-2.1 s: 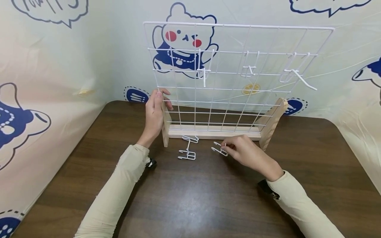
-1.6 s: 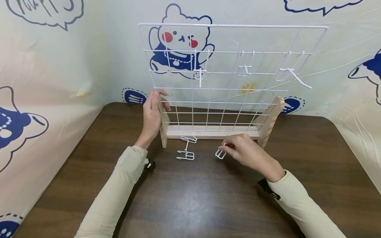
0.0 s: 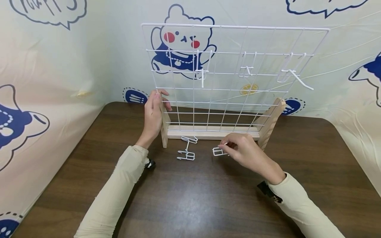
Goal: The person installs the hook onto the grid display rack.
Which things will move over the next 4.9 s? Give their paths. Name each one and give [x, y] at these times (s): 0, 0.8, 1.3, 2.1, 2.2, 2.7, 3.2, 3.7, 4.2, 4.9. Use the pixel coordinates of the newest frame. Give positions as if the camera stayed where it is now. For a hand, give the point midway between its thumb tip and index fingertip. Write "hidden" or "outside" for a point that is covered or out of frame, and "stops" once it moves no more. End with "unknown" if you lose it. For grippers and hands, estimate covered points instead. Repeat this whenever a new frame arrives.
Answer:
white wire hook: [220, 151] [222, 157] [220, 155] [218, 156] [218, 156] [219, 157] [220, 151] [228, 149] [230, 155] [227, 139]
right hand: [215, 148] [216, 152] [213, 151] [212, 153] [212, 153] [213, 153] [214, 147] [222, 144] [223, 142] [220, 137]

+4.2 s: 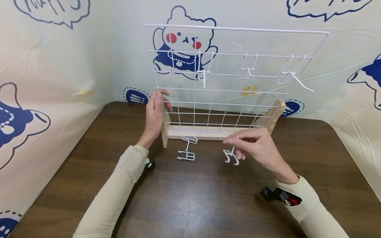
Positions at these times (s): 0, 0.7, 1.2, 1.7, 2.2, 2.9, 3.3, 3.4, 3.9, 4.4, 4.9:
white wire hook: [231, 155] [228, 139] [251, 121] [269, 111] [260, 123] [264, 115] [264, 115] [264, 116] [265, 115] [266, 115] [266, 110]
right hand: [224, 142] [221, 137] [241, 125] [260, 117] [249, 131] [255, 123] [256, 123] [254, 125] [262, 120] [263, 115] [267, 108]

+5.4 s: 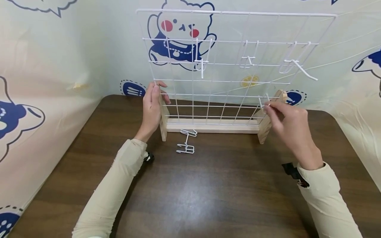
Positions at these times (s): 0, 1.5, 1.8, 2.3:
white wire hook: [264, 103] [271, 98] [264, 107] [263, 108]
right hand: [259, 108] [273, 99] [262, 109] unknown

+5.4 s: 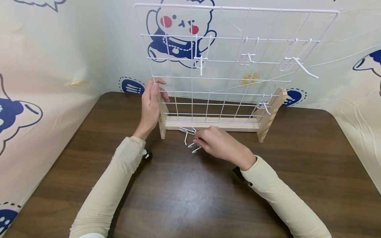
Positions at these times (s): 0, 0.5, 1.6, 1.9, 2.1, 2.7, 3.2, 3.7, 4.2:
white wire hook: [196, 145] [202, 141] [242, 109] [240, 104] [239, 100] [234, 101] stops
right hand: [190, 143] [198, 139] [238, 115] [236, 108] [235, 104] [227, 109] [231, 106] [226, 115] [215, 124]

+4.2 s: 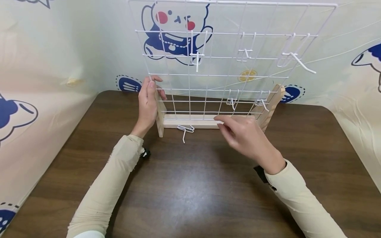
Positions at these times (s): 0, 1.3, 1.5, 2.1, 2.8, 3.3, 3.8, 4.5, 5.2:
white wire hook: [186, 130] [186, 130] [186, 130] [186, 130] [182, 136] [186, 139] [190, 141] [192, 142] [185, 151]
right hand: [212, 122] [186, 158] [183, 159] [181, 148] [185, 142] [192, 139] [190, 137] [186, 140] [184, 149]

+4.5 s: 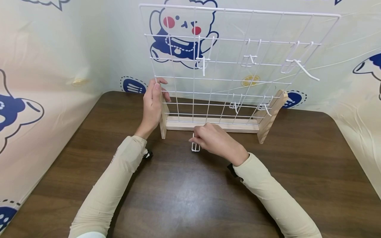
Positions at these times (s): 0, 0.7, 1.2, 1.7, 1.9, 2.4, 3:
white wire hook: [195, 144] [189, 152] [189, 147] [191, 150] [191, 150] [189, 152] hidden
right hand: [189, 142] [187, 150] [186, 145] [185, 144] [185, 144] [186, 148] unknown

